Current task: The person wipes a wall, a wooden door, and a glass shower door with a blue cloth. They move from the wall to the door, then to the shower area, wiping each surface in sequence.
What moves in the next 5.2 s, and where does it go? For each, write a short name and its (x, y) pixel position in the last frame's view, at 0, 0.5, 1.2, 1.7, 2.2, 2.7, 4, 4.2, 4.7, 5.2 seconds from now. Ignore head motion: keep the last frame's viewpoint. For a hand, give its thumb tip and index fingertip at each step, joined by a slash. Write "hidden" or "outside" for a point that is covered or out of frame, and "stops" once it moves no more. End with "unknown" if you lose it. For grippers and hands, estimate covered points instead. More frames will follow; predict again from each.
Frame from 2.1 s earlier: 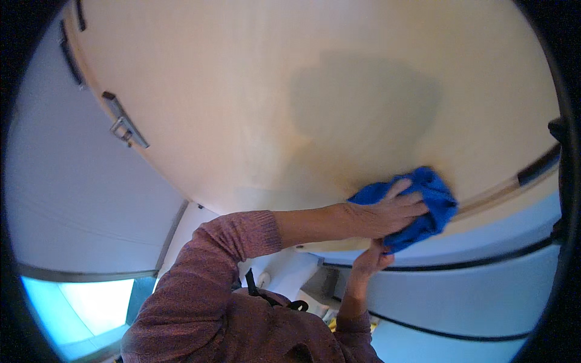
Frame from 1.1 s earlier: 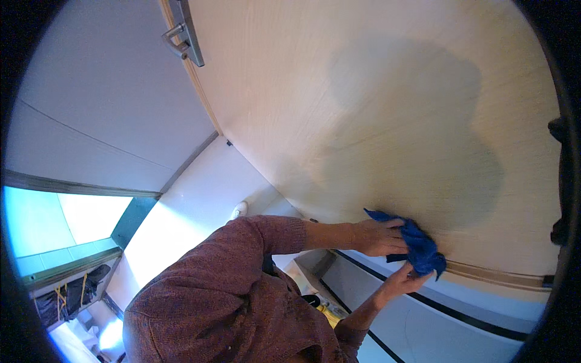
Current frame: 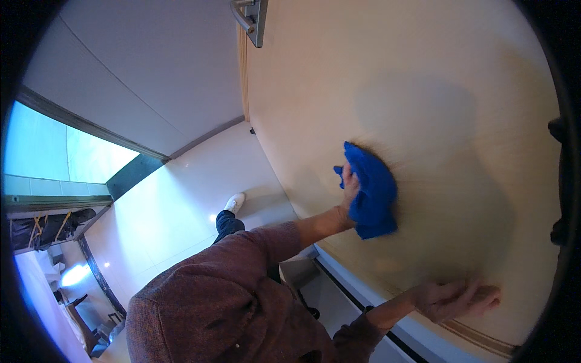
blue cleaning cloth: (371, 191) (286, 132) (246, 66) (282, 93) (407, 112) outside outside outside (453, 104) (468, 237)
left hand: (393, 200)/(387, 169) (281, 110)/(284, 109) (254, 65)/(260, 62) (286, 95)/(285, 90) (399, 127)/(406, 97) outside outside outside (456, 139)/(466, 92) (445, 260)/(463, 253)
right hand: (467, 286)/(482, 273) (463, 290)/(487, 278) (464, 279)/(497, 282) (460, 281)/(489, 280) (461, 282)/(490, 277) (464, 284)/(491, 277) (464, 270)/(488, 263) (301, 232)/(307, 221) (260, 240)/(257, 236) (266, 249)/(258, 244)

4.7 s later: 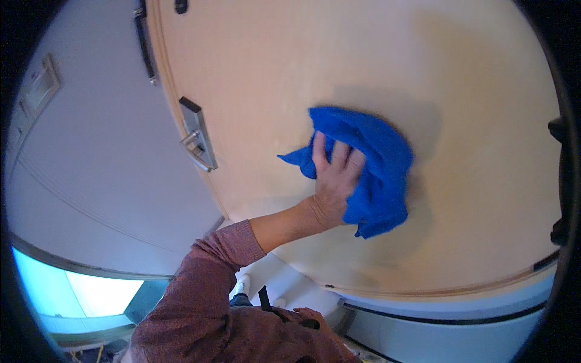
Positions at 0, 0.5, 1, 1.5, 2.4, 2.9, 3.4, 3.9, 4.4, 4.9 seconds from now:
blue cleaning cloth: (365, 166) (431, 230) (457, 270) (444, 283) (396, 278) (320, 235) (253, 200) (235, 192) (296, 244) (344, 236)
left hand: (378, 186)/(370, 153) (423, 254)/(434, 242) (448, 285)/(458, 277) (433, 290)/(442, 285) (385, 287)/(397, 287) (326, 246)/(330, 238) (260, 201)/(258, 197) (238, 191)/(239, 188) (291, 234)/(294, 234) (343, 257)/(350, 246)
right hand: (287, 312)/(283, 310) (295, 316)/(287, 316) (274, 320)/(269, 314) (272, 327)/(269, 320) (286, 322)/(279, 318) (284, 319)/(278, 320) (257, 317)/(254, 316) (269, 314)/(264, 314) (290, 319)/(286, 316) (336, 283)/(351, 263)

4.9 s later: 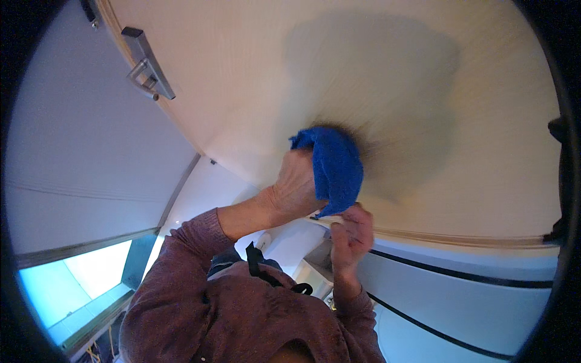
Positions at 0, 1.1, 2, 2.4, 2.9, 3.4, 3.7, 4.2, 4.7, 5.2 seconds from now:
blue cleaning cloth: (333, 166) (372, 171) (409, 190) (360, 205) (382, 209) (461, 217) (415, 227) (381, 233) (406, 243) (376, 236)
left hand: (334, 192)/(342, 178) (350, 196)/(391, 153) (401, 182)/(421, 169) (347, 201)/(355, 190) (378, 214)/(390, 205) (452, 227)/(470, 216) (411, 232)/(416, 221) (374, 231)/(380, 223) (401, 244)/(410, 236) (369, 236)/(375, 231)
right hand: (327, 224)/(344, 200) (386, 203)/(409, 188) (441, 221)/(452, 214) (381, 225)/(385, 217) (370, 238)/(390, 225) (464, 250)/(475, 248) (421, 239)/(435, 233) (393, 247)/(399, 246) (408, 252)/(421, 248) (382, 243)/(389, 240)

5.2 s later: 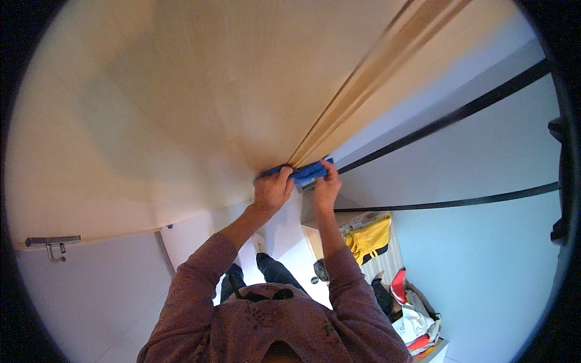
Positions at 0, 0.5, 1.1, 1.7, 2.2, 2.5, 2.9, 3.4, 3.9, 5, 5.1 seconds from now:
blue cleaning cloth: (300, 172) (434, 49) (320, 154) (336, 89) (267, 168) (190, 22) (199, 175) (141, 188) (99, 206) (59, 220) (86, 216)
left hand: (291, 179)/(290, 170) (413, 83)/(417, 36) (312, 159)/(314, 139) (327, 136)/(336, 87) (264, 185)/(259, 172) (173, 106)/(128, 82) (194, 197)/(186, 189) (131, 203)/(117, 196) (94, 206)/(81, 203) (65, 205)/(49, 214) (92, 203)/(76, 215)
right hand: (316, 170)/(320, 160) (443, 67)/(486, 48) (332, 158)/(342, 142) (335, 114)/(365, 84) (299, 158)/(303, 144) (332, 63)/(348, 16) (214, 173)/(212, 152) (184, 182)/(171, 162) (122, 215)/(107, 198) (81, 235)/(64, 222) (102, 228)/(87, 218)

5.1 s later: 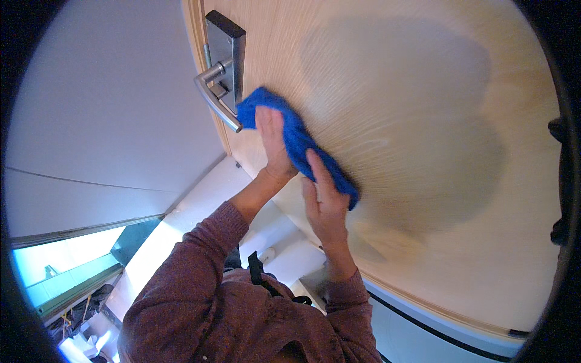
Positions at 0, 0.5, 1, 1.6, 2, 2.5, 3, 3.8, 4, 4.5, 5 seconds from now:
blue cleaning cloth: (293, 136) (296, 155) (395, 83) (340, 107) (341, 47) (348, 105) (512, 198) (511, 233) (536, 229) (371, 216) (456, 136)
left hand: (299, 129)/(273, 105) (303, 155)/(274, 129) (421, 106)/(436, 63) (361, 132)/(356, 97) (368, 31)/outside (375, 123)/(355, 65) (515, 256)/(542, 251) (509, 286)/(530, 281) unknown
right hand: (306, 179)/(310, 154) (303, 185)/(310, 162) (403, 192)/(428, 164) (364, 166)/(370, 149) (346, 101)/(367, 73) (347, 177)/(369, 153) (454, 278)/(476, 267) (458, 290)/(478, 286) (489, 297)/(505, 288) (367, 246)/(377, 247) (430, 229)/(462, 210)

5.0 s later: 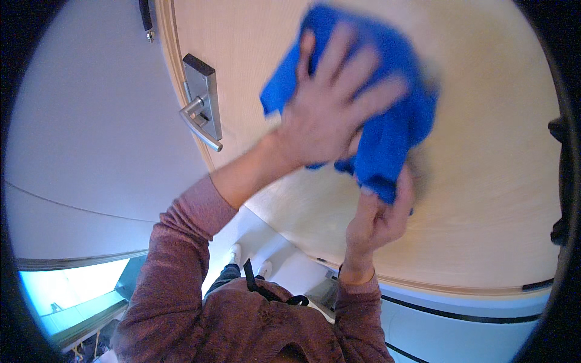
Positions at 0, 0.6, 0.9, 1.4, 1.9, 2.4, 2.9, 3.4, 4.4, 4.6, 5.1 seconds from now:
blue cleaning cloth: (359, 100) (273, 118) (287, 152) (413, 140) (334, 209) (468, 211) (375, 254) (463, 269) (494, 257) (456, 248) (348, 241)
left hand: (371, 123)/(391, 90) (291, 114)/(259, 78) (301, 149)/(281, 121) (416, 169)/(434, 130) (338, 222)/(346, 212) (462, 253)/(485, 228) (362, 260)/(377, 258) (444, 283)/(461, 286) (475, 262)/(486, 260) (433, 249)/(443, 240) (336, 246)/(344, 244)
right hand: (369, 186)/(395, 161) (295, 169)/(304, 139) (303, 193)/(311, 170) (412, 223)/(436, 204) (348, 233)/(356, 225) (482, 267)/(492, 264) (382, 265)/(391, 261) (465, 279)/(475, 278) (502, 280)/(511, 277) (466, 275)/(478, 271) (363, 258)/(371, 253)

